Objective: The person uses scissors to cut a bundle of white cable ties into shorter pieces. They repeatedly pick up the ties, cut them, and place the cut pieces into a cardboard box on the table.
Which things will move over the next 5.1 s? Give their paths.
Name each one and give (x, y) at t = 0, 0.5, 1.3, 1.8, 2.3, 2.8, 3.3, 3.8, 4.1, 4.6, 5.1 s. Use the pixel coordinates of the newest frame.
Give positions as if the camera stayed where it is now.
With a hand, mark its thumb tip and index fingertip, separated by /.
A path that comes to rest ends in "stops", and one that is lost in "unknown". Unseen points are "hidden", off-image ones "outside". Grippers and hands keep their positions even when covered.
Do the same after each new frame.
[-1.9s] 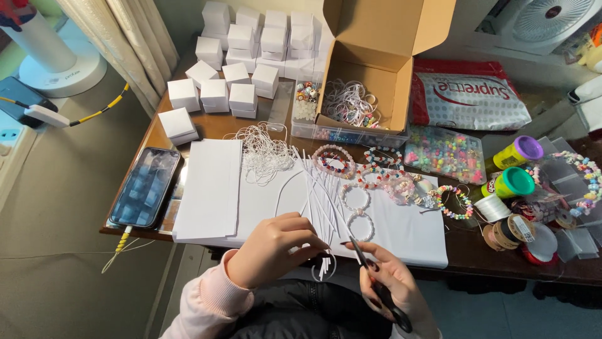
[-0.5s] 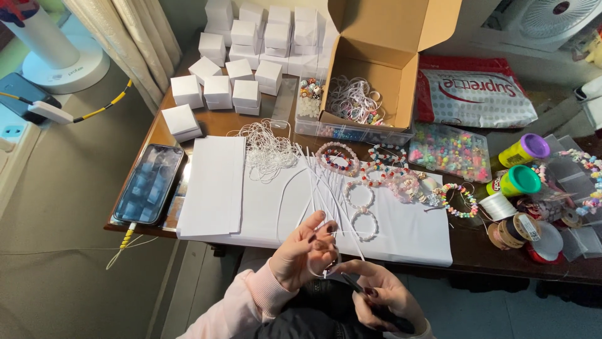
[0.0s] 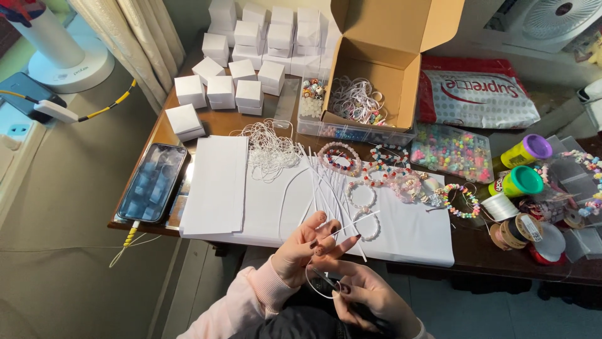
black scissors: (346, 298) (347, 292) (330, 268) (334, 265) (402, 250) (432, 262) (421, 264) (398, 260) (385, 260) (350, 272) (357, 276)
thin white tie strip: (315, 268) (311, 279) (295, 276) (302, 265) (364, 234) (344, 186) hidden hidden hidden hidden hidden
thin white tie strip: (286, 192) (286, 192) (286, 192) (286, 192) (286, 192) (289, 187) (292, 182) (295, 176) (288, 180) (302, 227) (323, 237)
left hand: (319, 250)/(322, 221) (327, 246)/(339, 228) (293, 246)/(296, 246) (309, 244)/(310, 247) (335, 251)/(334, 254) (339, 175)/(338, 176) (346, 84)/(347, 82) (290, 190)/(278, 181) (279, 192)/(274, 193) (310, 226)/(309, 221) (331, 247)/(328, 237)
right hand: (339, 287)/(312, 262) (340, 278)/(318, 257) (325, 260)/(312, 235) (330, 262)/(322, 237) (403, 245)/(406, 220) (435, 250)/(445, 224) (423, 254)/(422, 225) (397, 247)/(397, 219) (382, 249)/(379, 222) (347, 256)/(331, 223) (349, 256)/(335, 233)

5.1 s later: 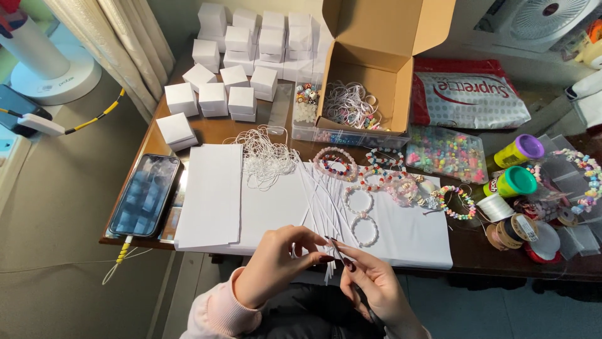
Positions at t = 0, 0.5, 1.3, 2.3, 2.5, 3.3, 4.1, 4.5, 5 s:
black scissors: (356, 285) (401, 260) (373, 298) (368, 291) (368, 292) (370, 293) (365, 283) (440, 260) (411, 266)
thin white tie strip: (320, 247) (323, 263) (334, 273) (336, 258) (337, 257) (338, 263) (339, 260) (312, 230) (351, 137)
left hand: (328, 258)/(325, 247) (323, 260)/(314, 262) (327, 257)/(336, 260) (342, 268)/(336, 254) (341, 262)/(340, 258) (340, 268)/(339, 267) (331, 272)/(327, 275) (301, 253)/(294, 258) (341, 142)/(328, 140)
right hand: (346, 265)/(331, 242) (407, 247)/(414, 223) (364, 280)/(333, 270) (363, 272)/(345, 251) (362, 271)/(342, 252) (361, 276)/(336, 243) (362, 268)/(351, 244) (452, 242)/(461, 219) (412, 254)/(415, 226)

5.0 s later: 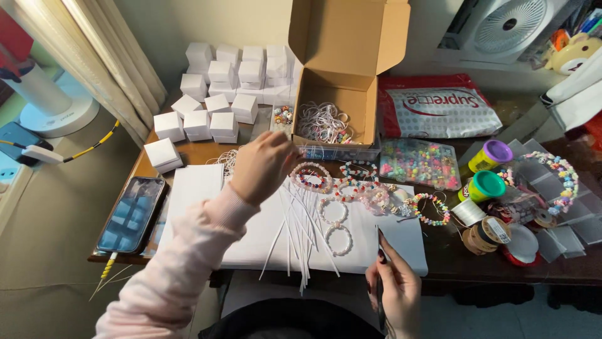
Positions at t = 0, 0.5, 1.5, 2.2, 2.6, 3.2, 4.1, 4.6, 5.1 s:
black scissors: (379, 273) (383, 274) (340, 275) (333, 279) (342, 295) (340, 295) (358, 286) (349, 305) (342, 302)
thin white tie strip: (275, 241) (275, 241) (275, 229) (274, 234) (303, 236) (308, 254) (288, 247) (314, 281) (311, 269)
left hand: (305, 157)/(294, 156) (288, 137)/(299, 127) (275, 238)/(266, 239) (276, 239)/(271, 238) (301, 245)/(296, 237) (311, 263)/(311, 250) (285, 251)/(285, 253) (306, 259)/(314, 263) (291, 254)/(287, 245)
right hand: (380, 261)/(381, 234) (384, 263)/(381, 235) (337, 263)/(333, 237) (329, 265)/(325, 241) (337, 281)/(320, 257) (333, 275)/(322, 249) (352, 267)/(345, 241) (344, 295)/(323, 283) (337, 286)/(315, 268)

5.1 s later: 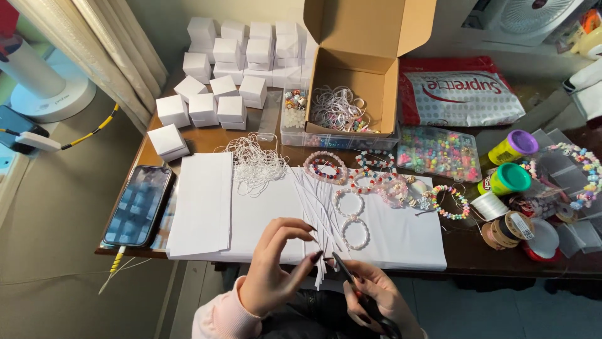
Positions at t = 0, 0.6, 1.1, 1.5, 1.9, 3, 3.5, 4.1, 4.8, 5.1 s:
black scissors: (361, 296) (350, 292) (354, 300) (361, 299) (352, 296) (379, 275) (386, 277) (368, 279) (356, 279) (350, 291)
thin white tie strip: (331, 264) (318, 263) (325, 271) (366, 255) (365, 256) (338, 139) hidden hidden hidden hidden
thin white tie strip: hidden hidden hidden hidden hidden hidden hidden hidden (284, 239) (294, 266)
left hand: (315, 251)/(310, 242) (314, 263)/(305, 262) (326, 279)/(315, 281) (335, 283)/(326, 284) (325, 280)/(316, 282) (324, 143)/(319, 149) (302, 156)/(297, 148) (303, 216)/(292, 213) (290, 212)/(284, 217) (307, 252)/(302, 247)
right hand: (356, 280)/(331, 261) (350, 280)/(332, 254) (352, 291)/(329, 271) (356, 289)/(334, 271) (348, 289)/(328, 270) (374, 256)/(369, 229) (381, 258)/(373, 232) (361, 257)/(354, 234) (349, 258)/(340, 235) (343, 277)/(324, 248)

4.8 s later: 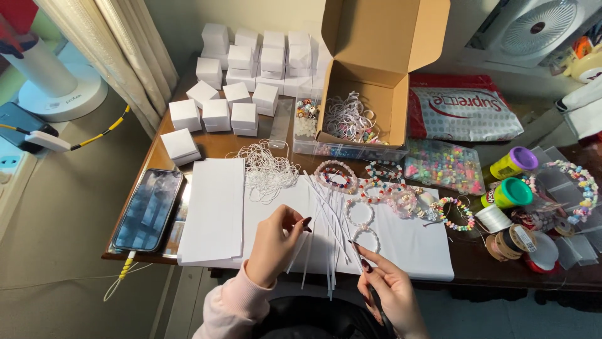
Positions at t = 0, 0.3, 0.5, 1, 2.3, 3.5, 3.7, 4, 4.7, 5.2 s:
black scissors: (371, 288) (367, 301) (366, 301) (370, 296) (442, 274) (368, 309) (364, 302) (359, 299) (466, 274) (428, 280)
thin white tie strip: (299, 247) (312, 275) (315, 286) (340, 262) (330, 274) (331, 271) (333, 265) (330, 265) (337, 254) (362, 101)
left hand: (306, 221)/(300, 226) (328, 261)/(322, 256) (334, 272)/(326, 259) (342, 267)/(338, 268) (323, 279)/(325, 283) (331, 256)/(336, 245) (332, 283)/(332, 271) (331, 269)/(327, 271) (324, 258)/(316, 262) (346, 109)/(342, 114)
right hand: (364, 267)/(354, 244) (361, 287)/(339, 257) (360, 287)/(343, 257) (365, 279)/(350, 255) (450, 260)/(462, 237) (362, 292)/(339, 275) (359, 284)/(341, 261) (356, 282)/(340, 256) (478, 260)/(493, 237) (430, 270)/(433, 240)

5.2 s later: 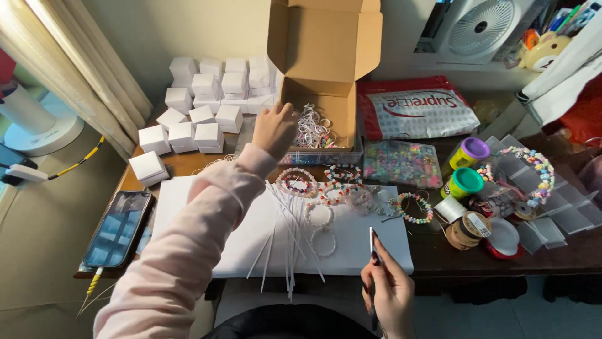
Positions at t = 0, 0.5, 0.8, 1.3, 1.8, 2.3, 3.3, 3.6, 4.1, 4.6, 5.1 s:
black scissors: (373, 273) (363, 275) (340, 281) (320, 281) (315, 289) (318, 300) (332, 268) (369, 253) (315, 289) (319, 287) (325, 286)
thin white tie strip: (269, 252) (269, 252) (269, 252) (267, 215) (253, 222) (313, 264) (293, 241) (263, 245) (268, 253) (279, 254) (283, 248)
left hand: (293, 120)/(290, 126) (282, 201)/(265, 188) (266, 247)/(255, 246) (267, 236)/(259, 238) (257, 236)/(252, 231) (285, 271)/(280, 270) (283, 252)/(276, 255) (259, 240)/(256, 244) (257, 250)/(261, 251) (265, 249)/(258, 243) (292, 261)/(287, 262)
right hand: (374, 263)/(375, 234) (363, 265)/(360, 238) (339, 264)/(335, 239) (318, 266)/(315, 242) (309, 272)/(302, 247) (311, 283)/(299, 261) (328, 252)/(322, 231) (373, 231)/(376, 208) (307, 274)/(288, 265) (311, 271)/(293, 257) (319, 271)/(303, 250)

